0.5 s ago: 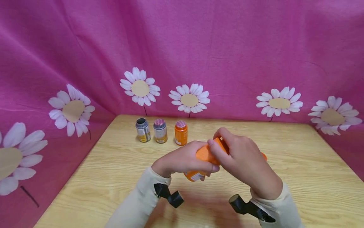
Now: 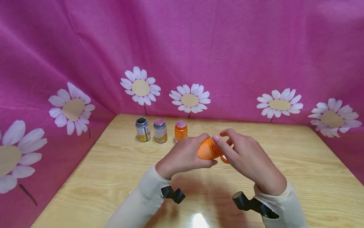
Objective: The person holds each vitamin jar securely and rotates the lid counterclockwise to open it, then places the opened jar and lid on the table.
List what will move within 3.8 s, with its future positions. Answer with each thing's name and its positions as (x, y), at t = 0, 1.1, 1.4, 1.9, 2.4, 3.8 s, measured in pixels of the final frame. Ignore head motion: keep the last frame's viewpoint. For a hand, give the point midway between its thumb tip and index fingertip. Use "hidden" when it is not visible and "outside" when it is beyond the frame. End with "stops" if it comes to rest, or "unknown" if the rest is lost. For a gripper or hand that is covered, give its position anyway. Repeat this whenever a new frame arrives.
orange jar lid: (217, 147) (215, 146) (215, 147) (220, 153) (221, 149) (224, 151)

